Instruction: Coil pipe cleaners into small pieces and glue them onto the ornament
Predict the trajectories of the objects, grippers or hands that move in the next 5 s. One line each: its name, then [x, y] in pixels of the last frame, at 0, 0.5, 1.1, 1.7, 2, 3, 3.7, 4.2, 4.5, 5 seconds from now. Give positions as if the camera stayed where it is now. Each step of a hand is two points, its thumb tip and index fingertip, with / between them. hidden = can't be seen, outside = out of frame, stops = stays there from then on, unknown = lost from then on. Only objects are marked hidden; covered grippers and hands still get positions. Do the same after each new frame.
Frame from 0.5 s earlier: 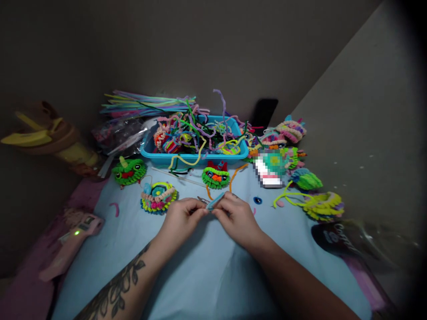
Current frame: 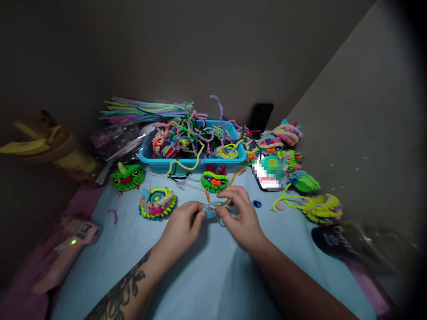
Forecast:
left hand: [204, 212]/[205, 219] [202, 211]/[204, 218] [206, 210]/[207, 216] [206, 222]/[207, 217] [205, 217]/[206, 213] [208, 213]/[203, 211] [207, 210]/[204, 210] [201, 211]/[204, 216] [200, 209]/[202, 217] [210, 212]/[208, 218]
right hand: [217, 206]/[213, 199] [214, 211]/[210, 212] [217, 206]/[214, 212] [214, 218]/[211, 225] [214, 214]/[208, 214] [208, 215]/[208, 223] [211, 215]/[210, 223] [212, 215]/[211, 224] [212, 215]/[210, 220] [218, 207]/[218, 213]

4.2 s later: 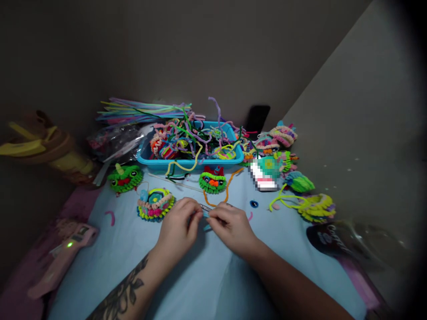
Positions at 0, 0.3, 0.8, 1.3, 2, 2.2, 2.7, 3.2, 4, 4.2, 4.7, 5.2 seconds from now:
left hand: [200, 212]/[203, 217] [199, 210]/[200, 218] [208, 213]/[206, 219] [205, 217]/[209, 214] [204, 213]/[205, 216] [204, 212]/[206, 216] [206, 213]/[206, 210] [200, 208]/[200, 218] [207, 208]/[200, 221] [209, 210]/[202, 223] [206, 210]/[204, 219] [209, 216]/[208, 226]
right hand: [210, 216]/[209, 225] [211, 216]/[208, 221] [216, 208]/[216, 214] [211, 212]/[209, 217] [211, 210]/[210, 213] [209, 211]/[210, 214] [211, 212]/[212, 218] [209, 214]/[206, 215] [215, 211]/[210, 213] [217, 211]/[212, 213] [221, 207]/[219, 203] [218, 207]/[218, 214]

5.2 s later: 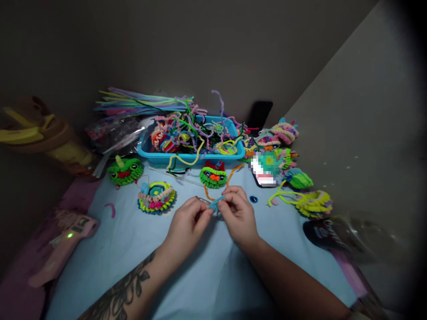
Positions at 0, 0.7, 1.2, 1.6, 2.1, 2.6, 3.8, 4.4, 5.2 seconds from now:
light blue pipe cleaner: [215, 205] [212, 208] [211, 206] [204, 198] [198, 192] [203, 197] [211, 202] [20, 261] [73, 265]
left hand: [210, 210]/[210, 218] [206, 210]/[206, 219] [204, 207]/[204, 216] [199, 200]/[198, 210] [195, 197]/[196, 204] [200, 199]/[196, 208] [207, 203]/[203, 212] [16, 274]/[36, 266] [64, 273]/[74, 273]
right hand: [220, 201]/[219, 207] [217, 199]/[217, 204] [217, 201]/[213, 202] [214, 204]/[208, 192] [207, 236]/[203, 187] [220, 203]/[211, 196] [222, 199]/[216, 194] [83, 287]/[94, 265] [78, 254]/[79, 262]

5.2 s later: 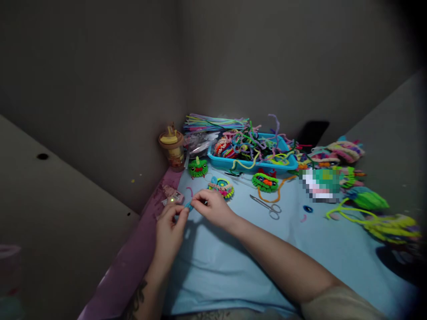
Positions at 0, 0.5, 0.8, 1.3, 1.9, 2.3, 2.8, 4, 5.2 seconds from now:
light blue pipe cleaner: [189, 207] [197, 199] [201, 196] [228, 194] [236, 173] [230, 181] [229, 182] [232, 180] [233, 179]
left hand: [187, 209]/[187, 213] [196, 201]/[196, 208] [201, 198]/[200, 206] [226, 198]/[227, 206] [224, 176]/[221, 169] [228, 190]/[228, 185] [227, 190]/[227, 186] [215, 183]/[217, 177] [207, 180]/[208, 172]
right hand: [192, 202]/[192, 207] [200, 194]/[199, 199] [211, 184]/[206, 187] [232, 192]/[231, 197] [238, 170]/[236, 174] [231, 177]/[229, 181] [230, 182]/[229, 185] [232, 183]/[229, 182] [234, 186]/[230, 177]

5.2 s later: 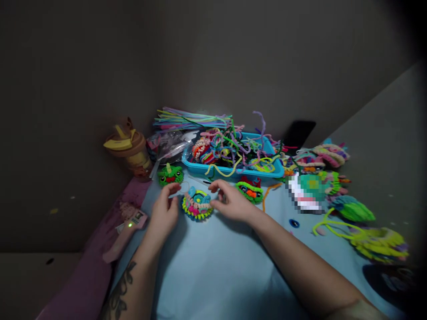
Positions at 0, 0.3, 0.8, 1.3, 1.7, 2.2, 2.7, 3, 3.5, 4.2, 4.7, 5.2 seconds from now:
pale yellow pipe cleaner: [225, 173] [225, 173] [225, 173] [225, 173] [225, 173] [225, 173] [225, 173] [225, 175] [225, 190] [242, 184] [246, 187] [239, 183]
left hand: [177, 197]/[180, 186] [179, 199]/[184, 190] [184, 208]/[187, 185] [185, 203]/[189, 183] [184, 205]/[194, 189] [183, 202]/[191, 188] [183, 198]/[188, 187] [186, 198]/[189, 189] [211, 200]/[207, 191] [230, 194]/[226, 187] [233, 208]/[230, 204] [222, 207]/[230, 208]
right hand: [212, 203]/[208, 191] [214, 207]/[202, 190] [213, 213]/[204, 183] [214, 206]/[203, 183] [213, 204]/[201, 190] [213, 205]/[200, 187] [224, 192]/[224, 197] [228, 182]/[226, 174] [228, 198]/[228, 201] [245, 185]/[244, 187] [260, 139]/[253, 138] [237, 136]/[238, 134]

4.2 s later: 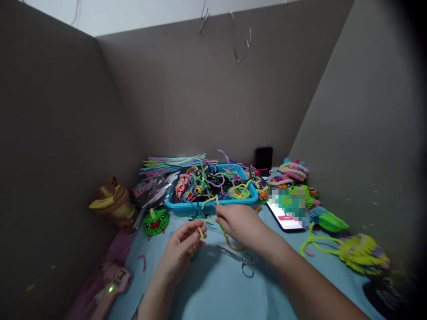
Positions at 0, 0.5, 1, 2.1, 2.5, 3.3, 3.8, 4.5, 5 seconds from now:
pale yellow pipe cleaner: [213, 220] [216, 222] [212, 219] [207, 230] [209, 256] [208, 268] [219, 248] [209, 221] [209, 249]
bright yellow pipe cleaner: hidden hidden hidden [186, 198] [202, 237] [202, 233] [204, 219] [197, 214] [207, 217]
left hand: [202, 233]/[202, 225] [208, 246]/[207, 243] [201, 247]/[208, 246] [181, 232]/[200, 237] [189, 234]/[201, 241] [200, 243]/[206, 253] [200, 238]/[205, 245] [205, 242]/[206, 253] [202, 241]/[205, 233]
right hand: [218, 220]/[219, 222] [228, 173]/[224, 173] [215, 171]/[217, 169] [203, 205]/[202, 211] [214, 226]/[208, 234] [208, 234]/[194, 232] unknown

